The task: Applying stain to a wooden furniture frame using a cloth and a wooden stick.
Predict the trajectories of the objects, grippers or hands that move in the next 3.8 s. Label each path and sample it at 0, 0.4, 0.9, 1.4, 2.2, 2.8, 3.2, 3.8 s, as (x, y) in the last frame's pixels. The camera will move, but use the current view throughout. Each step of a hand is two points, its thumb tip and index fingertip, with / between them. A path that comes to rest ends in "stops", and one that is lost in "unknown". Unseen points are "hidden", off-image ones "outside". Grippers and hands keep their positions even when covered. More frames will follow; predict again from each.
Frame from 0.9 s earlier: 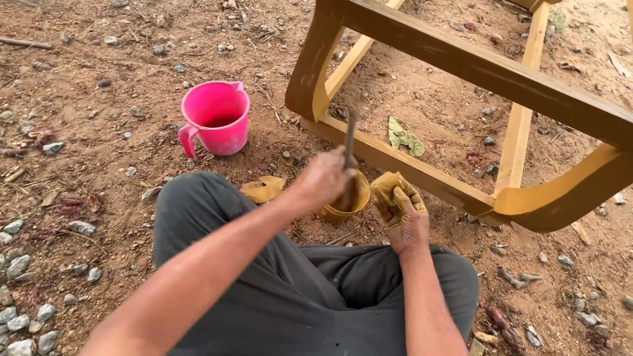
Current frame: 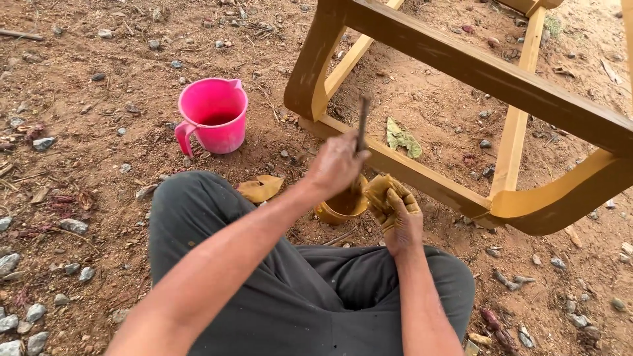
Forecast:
wooden stick: (359, 146) (350, 145) (354, 144) (349, 164) (301, 143) (306, 150) (307, 150) (277, 80)
small yellow-brown stain pot: (342, 201) (342, 201) (342, 201) (342, 201) (342, 201) (342, 201) (337, 198) (311, 149)
left hand: (364, 154)/(359, 156) (356, 153)/(351, 154) (359, 149)/(351, 148) (357, 168)/(350, 166) (307, 138)/(295, 139) (321, 166)/(308, 163) (325, 181)/(314, 175) (295, 123)/(292, 118)
right hand: (391, 192)/(392, 183) (394, 193)/(395, 183) (397, 192)/(396, 183) (400, 192)/(400, 184) (400, 196)/(402, 185) (401, 197)/(400, 189) (402, 198)/(402, 188) (410, 196)/(401, 180)

